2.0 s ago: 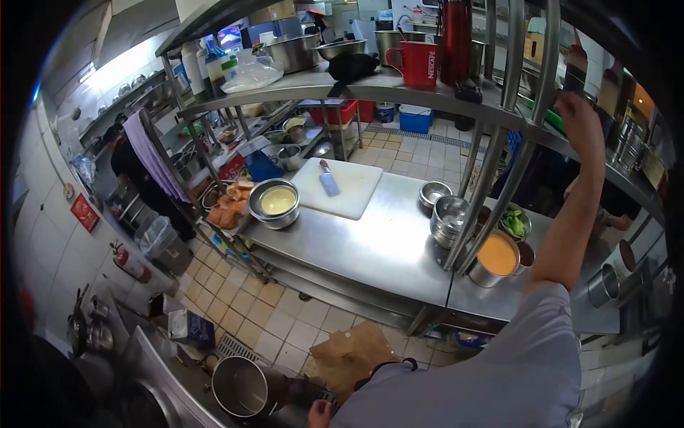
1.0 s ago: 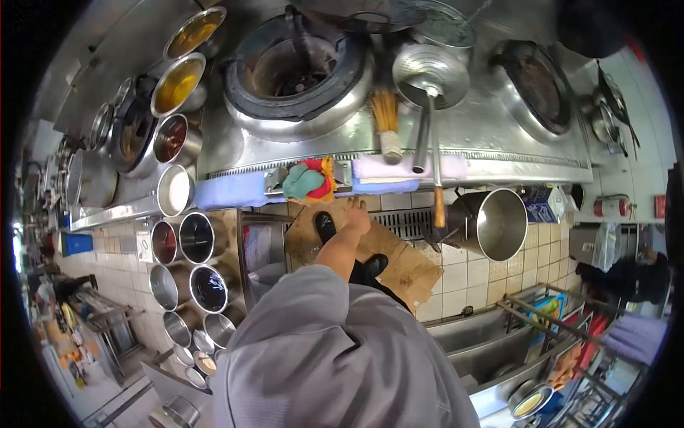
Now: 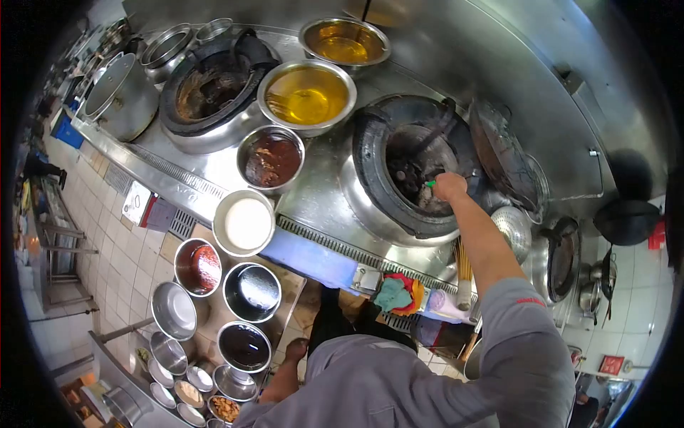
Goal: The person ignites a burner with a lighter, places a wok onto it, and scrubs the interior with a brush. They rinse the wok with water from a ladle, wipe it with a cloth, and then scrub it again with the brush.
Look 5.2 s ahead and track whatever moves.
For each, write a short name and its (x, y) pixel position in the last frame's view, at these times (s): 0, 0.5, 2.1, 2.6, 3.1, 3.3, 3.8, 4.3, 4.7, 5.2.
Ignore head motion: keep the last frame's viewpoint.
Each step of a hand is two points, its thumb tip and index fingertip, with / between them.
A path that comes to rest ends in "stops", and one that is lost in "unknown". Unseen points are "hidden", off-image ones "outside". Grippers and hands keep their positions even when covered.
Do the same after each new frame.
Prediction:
large dark wok with loop handles: (502, 155) (502, 155) hidden hidden (458, 204) (439, 205) (433, 178) (433, 161) (437, 166) (435, 167)

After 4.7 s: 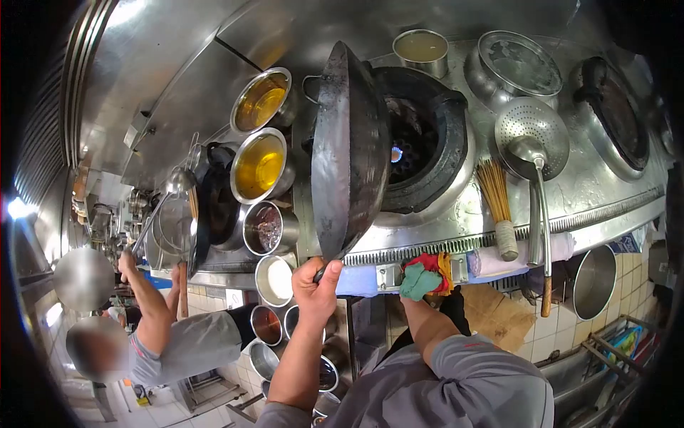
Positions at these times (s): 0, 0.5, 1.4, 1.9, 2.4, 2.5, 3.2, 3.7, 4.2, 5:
large dark wok with loop handles: (349, 150) (351, 150) (350, 148) (350, 149) (351, 148) (351, 150) (377, 140) (375, 143) (369, 145) (372, 153)
left hand: (339, 257)/(322, 280) (340, 257)/(323, 280) (340, 257)/(321, 281) (340, 256)/(323, 280) (342, 257)/(323, 279) (348, 259)/(327, 280) (424, 214)/(409, 222) stops
right hand: (399, 275)/(399, 273) (400, 274)/(400, 273) (400, 274)/(400, 273) (401, 275)/(401, 273) (400, 275)/(401, 273) (401, 277)/(402, 274) (454, 286)/(460, 275) (446, 294)/(458, 283) (449, 293)/(454, 289) (432, 315)/(426, 331)

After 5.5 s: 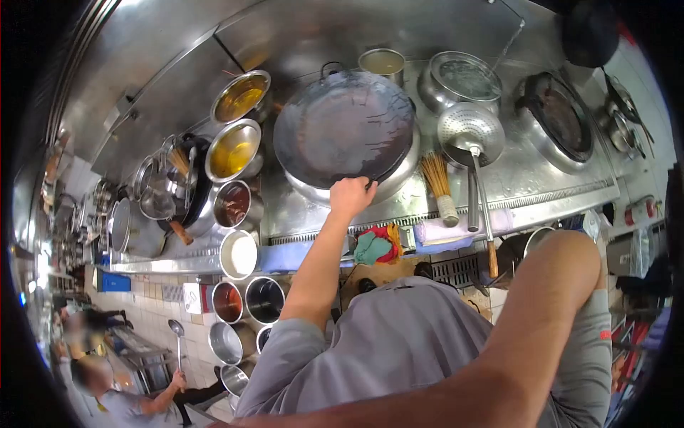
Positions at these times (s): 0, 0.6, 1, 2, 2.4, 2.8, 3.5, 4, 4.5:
bamboo wok brush: (439, 188) (439, 188) (439, 188) (446, 176) (364, 138) (368, 32) (337, 143) (324, 156) (310, 120)

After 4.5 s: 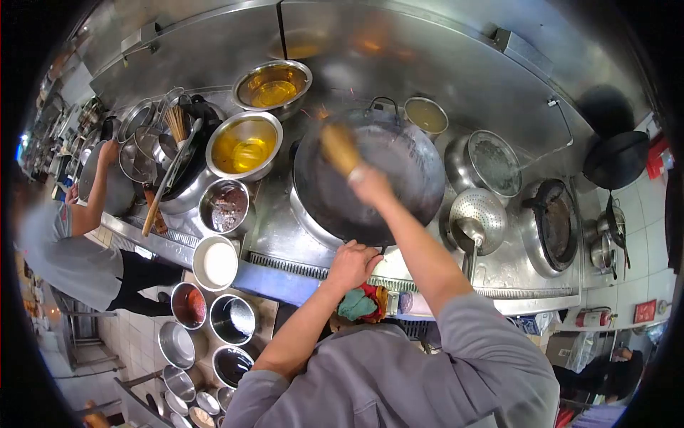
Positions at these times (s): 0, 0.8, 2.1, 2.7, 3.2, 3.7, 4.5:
large dark wok with loop handles: (369, 178) (369, 174) (366, 177) (368, 176) (370, 174) (367, 177) (366, 198)
bamboo wok brush: (344, 153) (482, 129) (352, 220) (336, 194) (512, 232) (433, 269) (434, 270)
left hand: (379, 256)/(375, 253) (378, 253)/(374, 250) (374, 256)/(370, 251) (375, 257)/(371, 252) (381, 255)/(372, 253) (385, 262)/(372, 262) (388, 291)/(371, 294)
right hand: (365, 178)/(369, 168) (482, 163)/(488, 150) (389, 231)/(382, 213) (370, 203)/(365, 186) (498, 259)/(512, 244) (441, 302)/(448, 288) (487, 309)/(490, 297)

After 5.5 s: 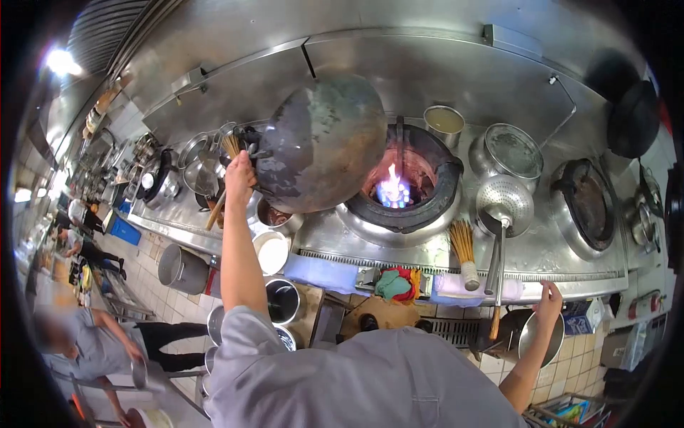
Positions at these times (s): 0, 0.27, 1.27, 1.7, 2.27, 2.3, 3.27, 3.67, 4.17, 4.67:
large dark wok with loop handles: (321, 144) (386, 196) (398, 174) stops
steel ladle with wooden handle: (501, 270) (501, 270) (502, 264) (583, 154) (529, 222) (527, 234) (513, 257) (492, 200) (321, 166) (290, 173)
left hand: (244, 148)/(246, 162) (352, 230)/(336, 235) (416, 230)/(408, 225) (400, 313)/(397, 311) (403, 333)/(402, 328) (404, 333)/(402, 327) (419, 328)/(424, 314) (415, 331)/(416, 325) (419, 331)/(421, 322) (350, 343)/(356, 350)
right hand: (544, 283)/(543, 280) (535, 289)/(537, 288) (492, 310)/(498, 306) (565, 171)/(560, 176) (526, 272)/(531, 266) (526, 282)/(532, 275) (515, 309)/(521, 297) (510, 269)/(511, 260) (371, 213)/(371, 196) (303, 189)/(306, 187)

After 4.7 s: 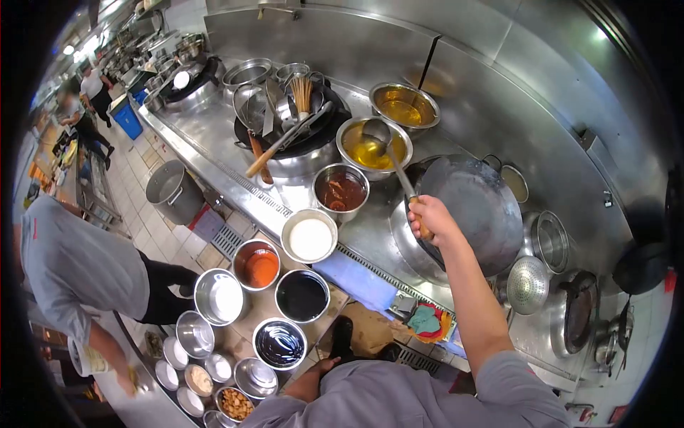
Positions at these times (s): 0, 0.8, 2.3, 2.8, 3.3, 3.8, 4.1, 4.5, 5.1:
steel ladle with wooden handle: (399, 171) (507, 227) (512, 276) (514, 312) (551, 246) (519, 270) (501, 299) (493, 258) (527, 283)
left hand: (342, 352)/(341, 359) (350, 352)/(342, 351) (352, 374)/(347, 376) (345, 357)/(344, 359) (329, 381)/(327, 376) (321, 378)/(323, 370) (319, 376)/(321, 370) (321, 366)/(322, 360) (346, 356)/(342, 356)
right hand: (412, 200)/(413, 199) (522, 262)/(511, 255) (502, 304)/(501, 301) (529, 333)/(519, 332) (553, 266)/(554, 267) (513, 310)/(517, 296) (512, 334)/(504, 329) (491, 281)/(486, 277) (511, 326)/(512, 322)

